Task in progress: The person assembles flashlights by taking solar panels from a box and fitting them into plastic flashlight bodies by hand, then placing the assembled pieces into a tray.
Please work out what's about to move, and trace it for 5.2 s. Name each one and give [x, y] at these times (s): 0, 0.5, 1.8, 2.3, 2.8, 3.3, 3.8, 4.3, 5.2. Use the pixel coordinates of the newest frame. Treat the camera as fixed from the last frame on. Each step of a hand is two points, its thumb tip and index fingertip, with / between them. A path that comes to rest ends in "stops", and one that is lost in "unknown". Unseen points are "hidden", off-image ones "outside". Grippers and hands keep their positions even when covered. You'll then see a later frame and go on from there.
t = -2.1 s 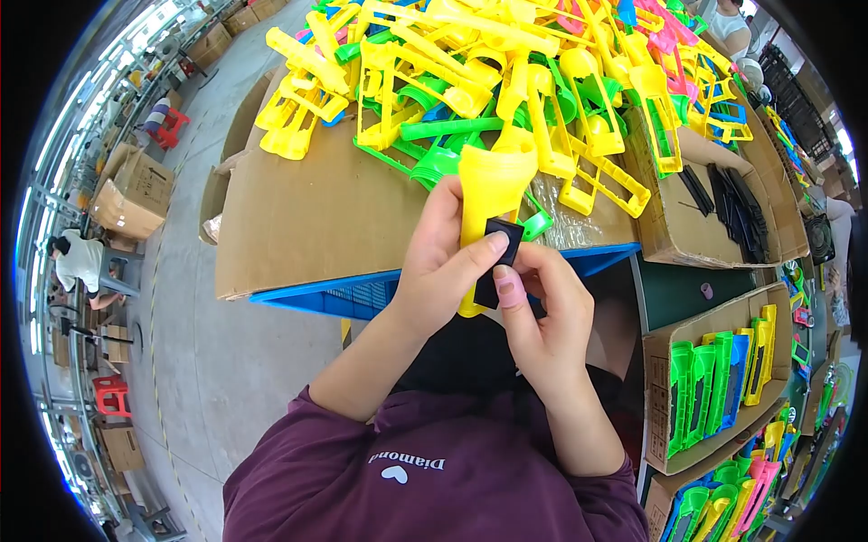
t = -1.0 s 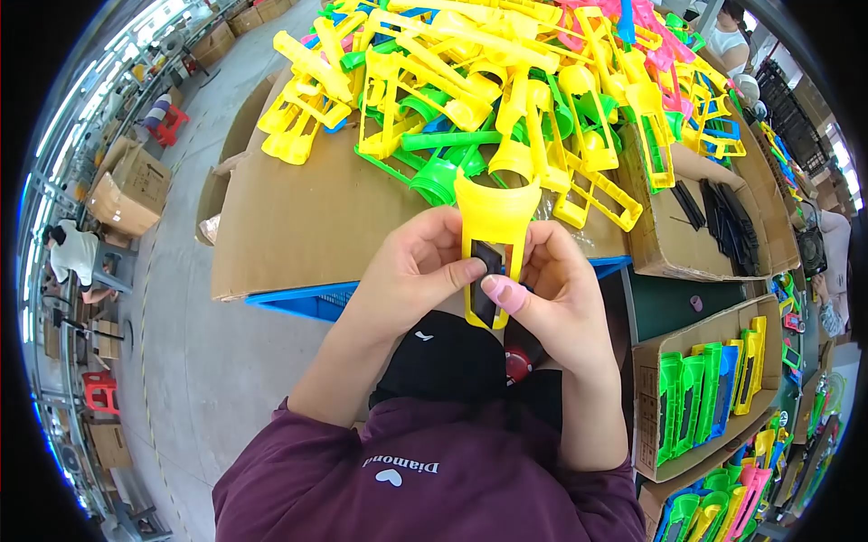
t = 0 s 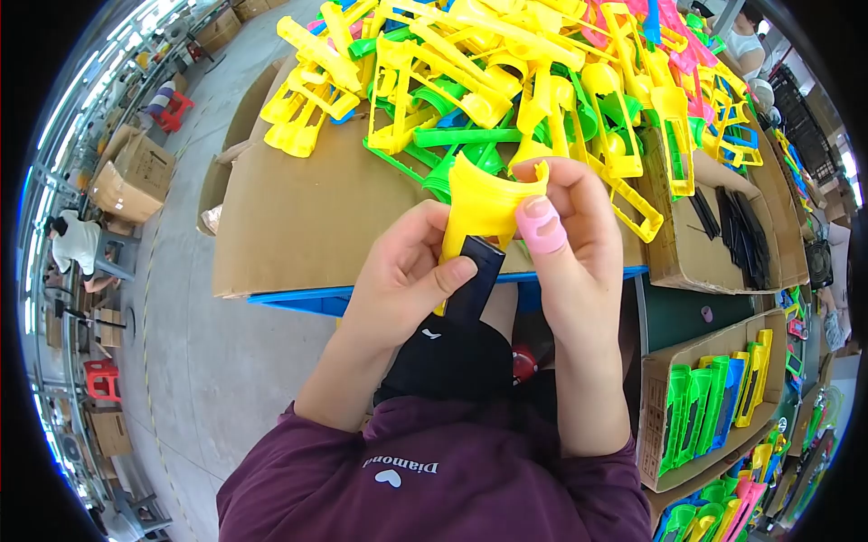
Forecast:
yellow flashlight body: [480, 230] [474, 234] [506, 302] [510, 318] [515, 316] [518, 303] [527, 307] stops
black solar panel: [471, 279] [466, 283] [479, 345] [482, 356] [485, 351] [497, 338] [510, 339] [492, 357] [496, 355]
left hand: [473, 266]/[472, 218] [463, 259]/[459, 216] [470, 327]/[497, 277] [472, 345]/[495, 299] [489, 338]/[500, 288] [506, 333]/[505, 282] [514, 335]/[509, 289] [494, 336]/[516, 293] [492, 322]/[523, 287]
right hand: [523, 206]/[528, 167] [490, 279]/[492, 216] [579, 284]/[556, 232] [580, 332]/[571, 283] [565, 331]/[577, 280] [544, 315]/[578, 262] [546, 319]/[585, 261] [594, 317]/[580, 269] [608, 295]/[575, 241]

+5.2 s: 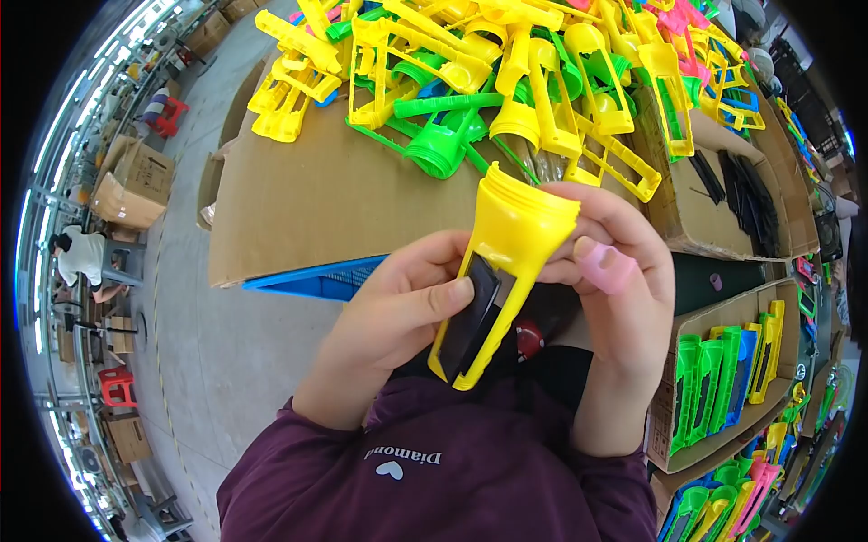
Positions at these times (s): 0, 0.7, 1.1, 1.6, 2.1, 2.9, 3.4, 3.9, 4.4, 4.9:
yellow flashlight body: [499, 268] [538, 280] [536, 277] [539, 281] [533, 315] [530, 326] [505, 249] [383, 201] [210, 176] hidden
black solar panel: [469, 317] [523, 321] [529, 314] [537, 316] [497, 356] [490, 364] [498, 296] [512, 273] [537, 265] [524, 267]
left hand: [462, 280]/[502, 245] [526, 311]/[523, 263] [528, 313]/[518, 274] [526, 312]/[514, 279] [492, 337]/[526, 285] [495, 348]/[521, 289] [485, 268]/[502, 229] [393, 231]/[389, 209] [196, 161]/[190, 157] [268, 33]/[262, 17]
right hand: [590, 243]/[549, 187] [566, 287]/[602, 232] [554, 287]/[595, 233] [557, 294]/[603, 242] [610, 340]/[598, 278] [600, 360]/[603, 317] [566, 242]/[569, 212] [513, 288]/[536, 294] [537, 274]/[556, 281] [523, 279]/[542, 283]

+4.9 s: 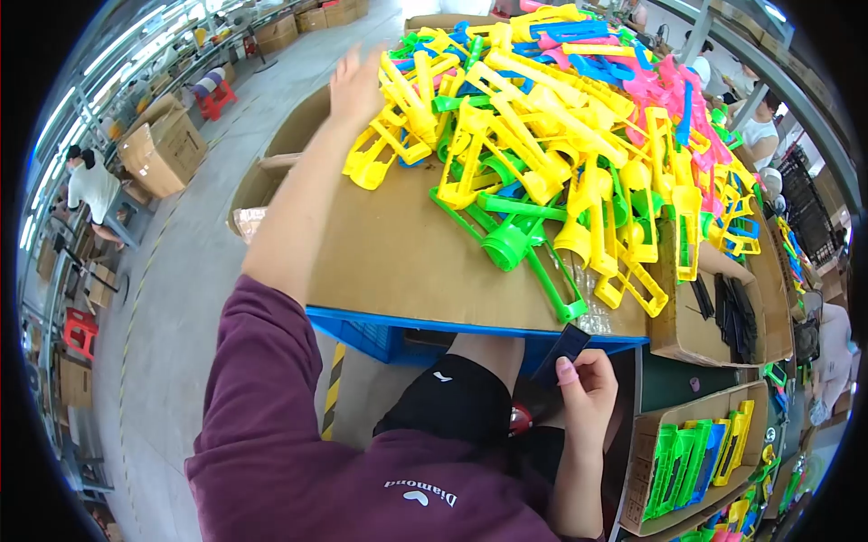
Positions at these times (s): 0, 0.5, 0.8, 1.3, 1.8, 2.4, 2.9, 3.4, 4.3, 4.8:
black solar panel: [562, 354] [560, 347] [573, 375] [574, 386] [589, 399] [585, 417] [583, 405] [584, 418] [585, 376] [561, 311]
yellow flashlight body: [404, 95] [457, 180] [563, 343] [586, 346] [608, 371] [614, 391] [609, 384] [619, 392] [604, 356] [562, 284]
left hand: [381, 77]/[382, 58] [419, 215]/[411, 206] [544, 407]/[565, 371] [577, 365]/[590, 359] [605, 399]/[609, 385] [609, 430]/[612, 397] [600, 412]/[604, 389] [605, 421]/[611, 396] [594, 403]/[601, 370] [568, 341]/[569, 307]
right hand: [560, 362]/[573, 368] [575, 350]/[577, 347] [603, 386]/[607, 377] [587, 400]/[597, 397] [601, 414]/[611, 413] [629, 423]/[637, 390] [622, 402]/[629, 392] [634, 409]/[639, 392] [586, 416]/[593, 398] [558, 351]/[581, 321]

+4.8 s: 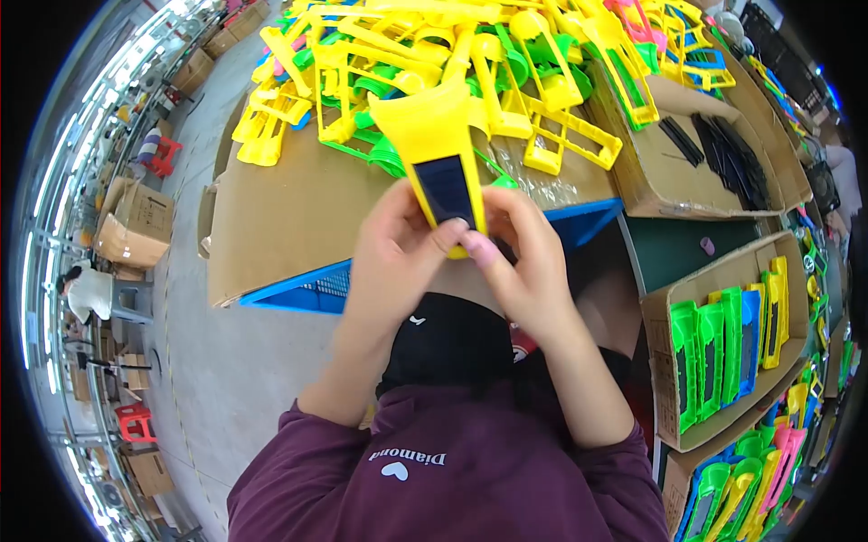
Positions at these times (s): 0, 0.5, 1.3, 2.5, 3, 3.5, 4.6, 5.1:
black solar panel: [446, 194] hidden hidden hidden [755, 341] stops
yellow flashlight body: [437, 163] [348, 183] hidden [752, 331] stops
black solar panel: hidden hidden hidden [463, 221] [560, 215] [586, 264] [547, 295] [507, 283]
blue flashlight body: hidden hidden hidden hidden hidden hidden outside [264, 184]
left hand: [464, 226]/[451, 184] [365, 208]/[365, 183] [389, 224]/[394, 211] [454, 220]/[451, 168] [523, 230]/[515, 215] outside outside [242, 211]/[244, 233]
right hand: [465, 242]/[480, 197] [362, 210]/[372, 183] [762, 350]/[769, 345] [521, 243]/[498, 197] [572, 238]/[570, 226] [596, 282]/[598, 279] [559, 310]/[559, 308] [517, 292]/[519, 290]

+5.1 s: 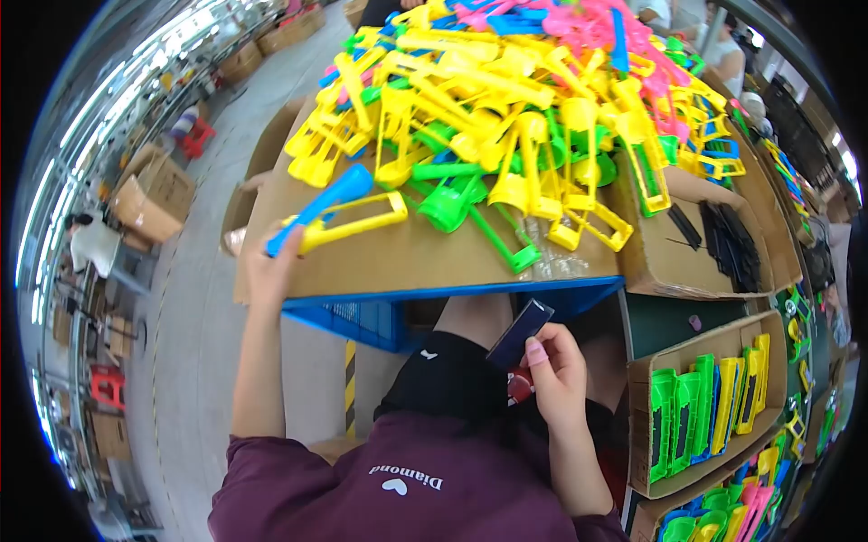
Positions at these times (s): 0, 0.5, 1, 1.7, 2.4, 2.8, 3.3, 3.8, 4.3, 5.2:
black solar panel: [521, 335] [495, 334] [441, 274] [326, 200] [373, 194] [341, 207] [381, 201] [365, 199] [372, 211] [529, 353]
blue flashlight body: [323, 206] [324, 205] [351, 211] [334, 224] [363, 229] [357, 228] [373, 197] [397, 182] [386, 221] [507, 275]
yellow flashlight body: [350, 221] [348, 213] [375, 227] [343, 245] [318, 233] [297, 240] [355, 242] [314, 254] [323, 222] [340, 222]
left hand: [298, 225]/[294, 245] [307, 225]/[295, 216] [324, 228]/[317, 229] [320, 226]/[314, 222] [357, 257]/[354, 237] [332, 246]/[323, 217] [392, 288]/[397, 259] [338, 276]/[342, 243] [358, 229]/[357, 202] [499, 316]/[503, 304]
right hand: [529, 343]/[529, 341] [505, 343]/[507, 343] [444, 280]/[447, 265] [345, 214]/[350, 204] [383, 190]/[375, 192] [355, 196]/[357, 194] [395, 189]/[394, 195] [381, 202]/[383, 201] [394, 210]/[388, 210] [539, 356]/[550, 345]

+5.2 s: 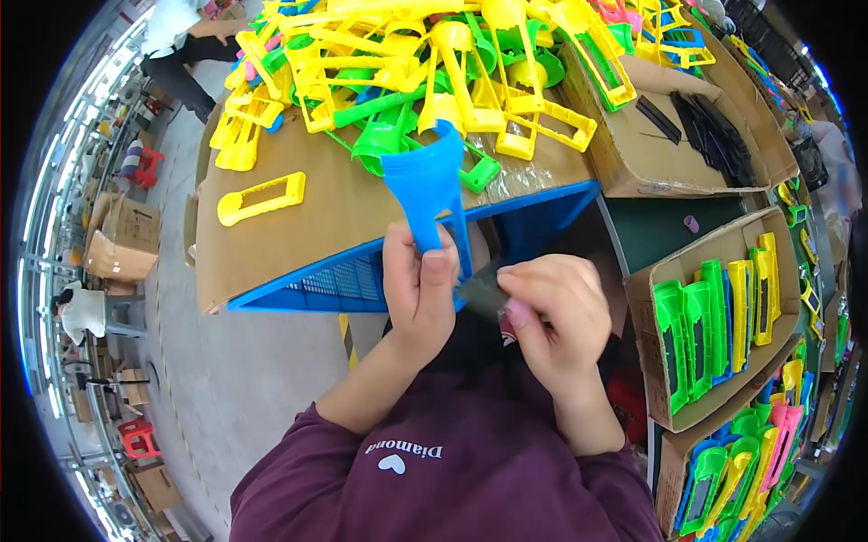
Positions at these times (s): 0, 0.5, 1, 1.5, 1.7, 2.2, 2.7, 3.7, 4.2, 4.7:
black solar panel: [486, 295] [508, 298] [496, 292] [512, 316] [511, 317] [490, 318] [504, 306] [507, 282] [471, 251] [474, 249]
blue flashlight body: [434, 203] [465, 234] [499, 244] [513, 267] [507, 271] [491, 270] [521, 263] [521, 244] [470, 213] [479, 210]
left hand: [432, 258]/[443, 240] [431, 262]/[470, 246] [486, 281]/[503, 239] [507, 312]/[522, 259] [495, 315]/[516, 269] [469, 300]/[499, 294] [509, 297]/[502, 252] [516, 273]/[508, 238] [473, 240]/[458, 203] [473, 285]/[458, 250]
right hand: [501, 297]/[510, 281] [498, 323]/[520, 305] [510, 308]/[543, 262] [525, 282]/[546, 240] [527, 278]/[542, 240] [528, 276]/[515, 254] [513, 308]/[529, 267] [515, 269]/[532, 257] [482, 308]/[482, 261] [468, 299]/[484, 275]

